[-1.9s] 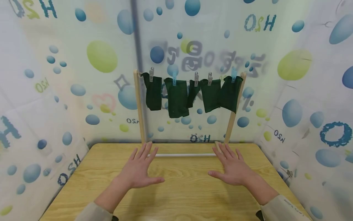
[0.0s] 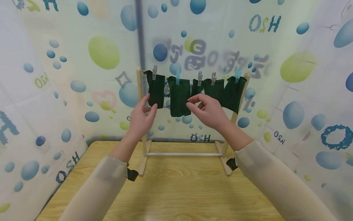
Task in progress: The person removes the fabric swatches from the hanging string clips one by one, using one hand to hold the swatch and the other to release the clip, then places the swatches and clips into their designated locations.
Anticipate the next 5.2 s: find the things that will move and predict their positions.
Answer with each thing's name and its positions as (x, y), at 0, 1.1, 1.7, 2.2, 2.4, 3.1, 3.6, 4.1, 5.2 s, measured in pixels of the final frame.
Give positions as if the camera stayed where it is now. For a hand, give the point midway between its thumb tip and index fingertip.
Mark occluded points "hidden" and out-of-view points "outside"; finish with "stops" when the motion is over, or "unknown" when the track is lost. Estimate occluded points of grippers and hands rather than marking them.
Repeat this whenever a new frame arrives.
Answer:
gray clothespin: (154, 72) (154, 72) (154, 72) (154, 72) (154, 72) (153, 76) (153, 76) (156, 76) (173, 73)
left hand: (150, 99) (151, 90) (150, 94) (148, 95) (148, 95) (147, 96) (147, 94) (145, 92) (142, 89)
right hand: (185, 104) (169, 85) (159, 75) (151, 68) (149, 67) (147, 68) (148, 71) (154, 71) (175, 70)

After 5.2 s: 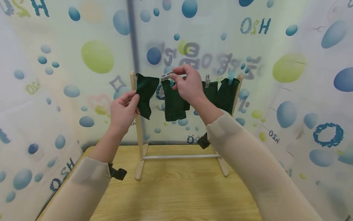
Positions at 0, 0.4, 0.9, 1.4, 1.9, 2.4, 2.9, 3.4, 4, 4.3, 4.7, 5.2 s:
small dark green fabric swatch: (145, 95) (141, 110) (133, 120) (128, 128) (120, 140) (112, 152) (108, 157) (107, 160) (108, 161) (106, 166) (104, 169) (104, 171)
gray clothespin: (167, 76) (176, 82) (186, 94) (198, 108) (206, 124) (209, 140) (208, 150) (210, 159) (207, 162) (205, 163) stops
left hand: (136, 93) (133, 99) (124, 112) (119, 122) (113, 132) (106, 142) (102, 148) (101, 151) (101, 154) (96, 162) (95, 167) (97, 173)
right hand: (169, 73) (178, 79) (189, 92) (201, 107) (207, 123) (208, 138) (208, 149) (209, 159) (205, 161) (205, 164) (205, 167) (205, 167)

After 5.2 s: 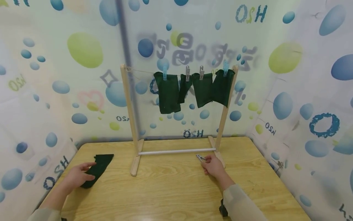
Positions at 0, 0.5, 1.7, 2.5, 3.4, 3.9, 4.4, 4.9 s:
small dark green fabric swatch: (99, 169) (98, 170) (97, 170) (96, 170) (96, 170) (90, 157) stops
left hand: (92, 171) (94, 172) (94, 175) (94, 174) (95, 168) (112, 152) (128, 144) (143, 131)
right hand: (201, 162) (200, 161) (201, 161) (201, 161) (201, 161) (203, 151) (198, 133) (184, 108)

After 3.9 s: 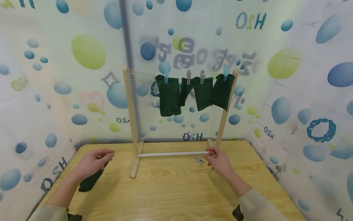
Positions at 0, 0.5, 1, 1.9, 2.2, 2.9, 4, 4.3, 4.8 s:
left hand: (111, 154) (128, 145) (143, 132) (155, 102) (157, 93) (161, 88) stops
right hand: (203, 153) (198, 135) (185, 111) (165, 77) (160, 71) (161, 73) (162, 73) (163, 75) (166, 75)

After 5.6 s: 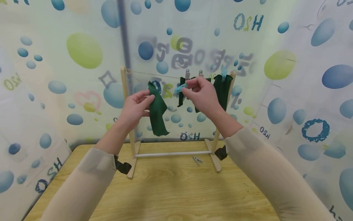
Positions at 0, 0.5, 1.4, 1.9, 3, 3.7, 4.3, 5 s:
large dark green fabric swatch: (158, 109) (137, 126) (110, 163) (110, 172) (112, 178) stops
light blue clothespin: (180, 88) (201, 129) (205, 169) (201, 173) (199, 170) (198, 168) (191, 165) (191, 163)
left hand: (151, 94) (134, 110) (108, 147) (109, 157) (110, 174) (112, 180) stops
right hand: (182, 87) (203, 128) (205, 168) (203, 174) (200, 173) (198, 171) (191, 169) (189, 168)

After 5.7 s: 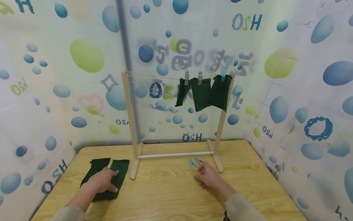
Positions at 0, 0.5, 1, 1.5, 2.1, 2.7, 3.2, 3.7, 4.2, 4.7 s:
left hand: (115, 182) (114, 181) (113, 179) (113, 179) (120, 166) (139, 151) (154, 131) (166, 107) (174, 89) (178, 86)
right hand: (193, 174) (194, 177) (194, 177) (194, 177) (195, 173) (207, 140) (209, 102) (200, 78) (189, 73) (183, 77)

